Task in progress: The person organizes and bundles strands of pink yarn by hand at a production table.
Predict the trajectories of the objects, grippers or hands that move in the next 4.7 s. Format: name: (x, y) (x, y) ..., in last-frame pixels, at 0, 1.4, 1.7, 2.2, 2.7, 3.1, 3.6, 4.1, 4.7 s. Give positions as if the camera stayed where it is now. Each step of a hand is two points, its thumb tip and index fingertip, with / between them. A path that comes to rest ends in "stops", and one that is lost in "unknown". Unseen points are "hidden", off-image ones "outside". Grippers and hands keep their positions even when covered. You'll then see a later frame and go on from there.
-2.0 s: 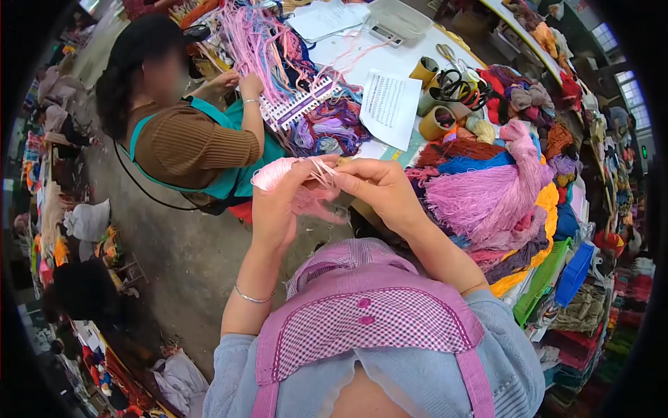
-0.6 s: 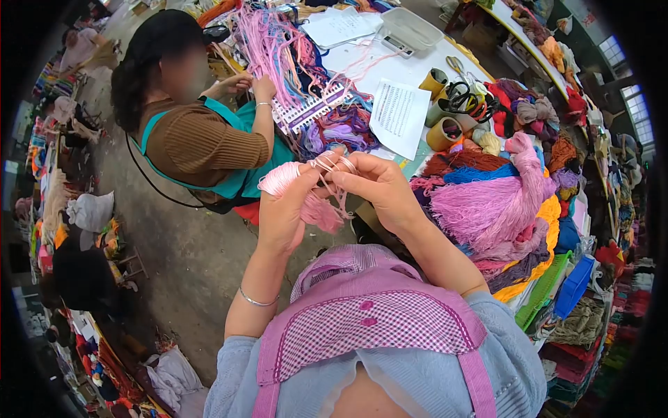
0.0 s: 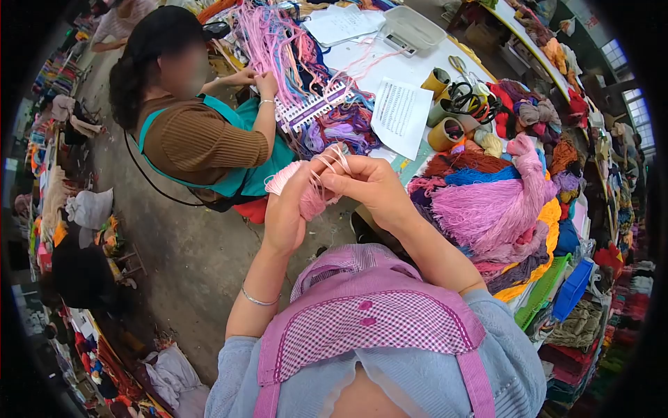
pale pink yarn bundle: (297, 186) (246, 303) (263, 265) (272, 183) (297, 195) (282, 208) (272, 204) (299, 215) (284, 204)
length of pink yarn strands: hidden hidden (346, 55) (360, 64) stops
left hand: (298, 166)/(331, 155) (229, 291)/(232, 296) (236, 261)/(240, 268) (240, 169)/(281, 155) (295, 172)/(323, 161) (295, 189)/(310, 191) (297, 192)/(312, 198) (267, 180)/(323, 168) (313, 201)/(320, 185)
right hand: (329, 180)/(322, 181) outside (297, 92)/(298, 90) (301, 150)/(296, 155) (329, 192)/(326, 194) (323, 209)/(316, 207) (328, 202)/(321, 203) (335, 186)/(321, 192) (330, 209)/(325, 209)

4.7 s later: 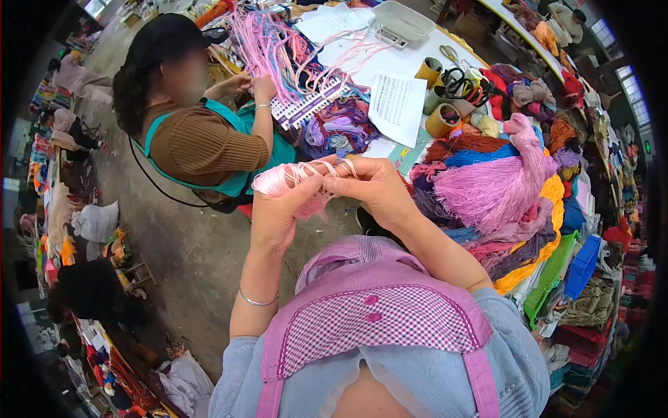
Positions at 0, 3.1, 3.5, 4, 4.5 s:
pale pink yarn bundle: (287, 183) hidden (277, 229) (287, 197) (305, 183)
length of pink yarn strands: hidden hidden (358, 70) (352, 104) (357, 114)

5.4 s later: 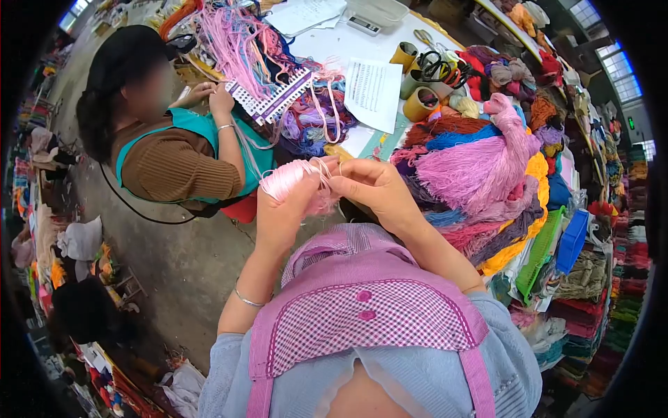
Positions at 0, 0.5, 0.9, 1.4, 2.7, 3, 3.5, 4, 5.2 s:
pale pink yarn bundle: (292, 182) (283, 182) (291, 183) (301, 190) (294, 187) (285, 190) (271, 274) (267, 313) (293, 181)
length of pink yarn strands: hidden hidden hidden hidden hidden (350, 174) hidden hidden (325, 49)
left hand: (315, 174)/(328, 163) (315, 180)/(322, 167) (325, 179)/(329, 162) (300, 165)/(320, 153) (305, 172)/(320, 159) (234, 192)/(235, 203) unknown
right hand: (337, 185)/(329, 182) (334, 176)/(327, 181) (334, 178)/(331, 181) (343, 168)/(331, 174) (324, 183)/(323, 186) (369, 148)/(367, 157) unknown

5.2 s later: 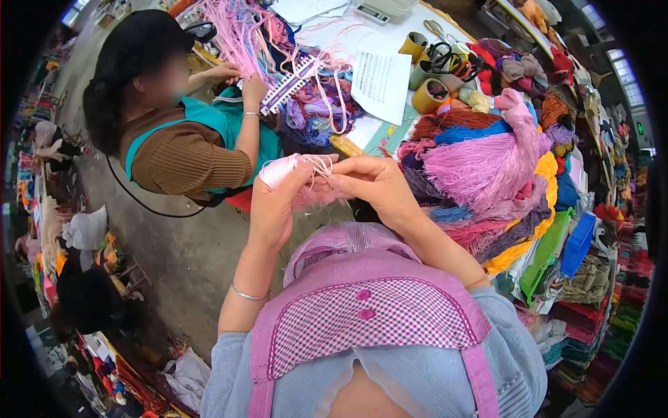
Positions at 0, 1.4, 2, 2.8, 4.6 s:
pale pink yarn bundle: (294, 176) (302, 186) (272, 180) (274, 182) (262, 291)
left hand: (310, 166)/(324, 158) (269, 163)/(308, 151) (292, 175)/(308, 162) (294, 176)/(303, 170) (245, 285)/(245, 291)
right hand: (337, 180)/(327, 178) (321, 168)/(310, 175) (312, 182)/(303, 178) (317, 185)/(309, 175) outside

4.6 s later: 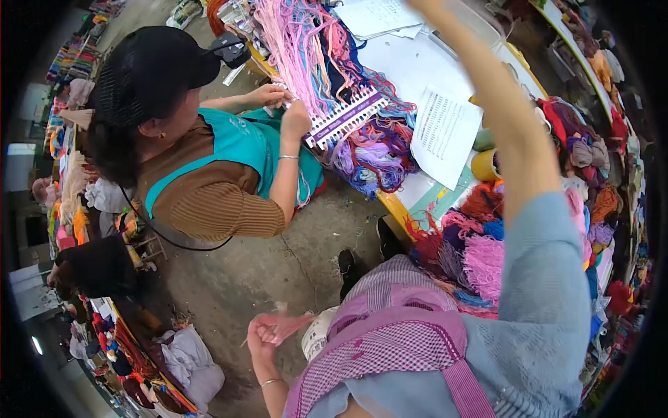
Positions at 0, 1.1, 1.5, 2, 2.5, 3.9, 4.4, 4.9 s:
pale pink yarn bundle: (276, 328) (338, 311) (339, 325) (345, 330) (344, 323) (260, 317) (282, 342) (316, 259)
length of pink yarn strands: hidden hidden hidden hidden hidden (472, 139) (443, 117) (411, 96)
left hand: (260, 318)/(259, 325) (355, 310)/(370, 301) (363, 326)/(375, 312) (360, 325)/(382, 313) (346, 310)/(364, 298) (221, 330)/(226, 333) (262, 320)/(263, 329) (289, 284)/(285, 300)
right hand: (386, 2)/outside (384, 317)/(376, 311) (393, 330)/(383, 323) (384, 329)/(372, 320) (379, 316)/(367, 303) (526, 41)/(532, 43) outside (386, 143)/(387, 135)

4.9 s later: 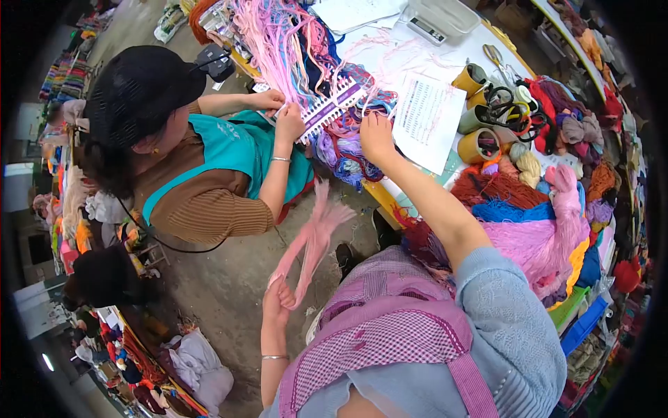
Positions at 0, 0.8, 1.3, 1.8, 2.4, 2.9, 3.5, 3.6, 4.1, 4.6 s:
pale pink yarn bundle: (305, 251) (317, 303) (313, 286) (301, 287) (312, 296) (318, 292) (315, 281) (315, 268) (252, 282) (245, 326)
length of pink yarn strands: (384, 84) (381, 110) stops
length of pink yarn strands: hidden hidden hidden hidden hidden hidden (366, 265) (372, 271) (388, 242) (373, 261)
left hand: (280, 276)/(277, 293) (331, 313)/(343, 253) (329, 275)/(348, 265) (328, 289)/(347, 271) (336, 302)/(354, 278) (326, 281)/(351, 273) (288, 255)/(298, 266) (259, 243)/(260, 263) (209, 306)/(214, 312) (215, 334)/(220, 337)
right hand: (367, 133)/(367, 124) (335, 311)/(329, 308) (366, 297)/(355, 293) (350, 295)/(345, 285) (353, 309)/(345, 303) (370, 294)/(357, 285) (387, 276)/(384, 283) (394, 273)/(393, 283) (460, 221)/(463, 224) (467, 214)/(469, 216)

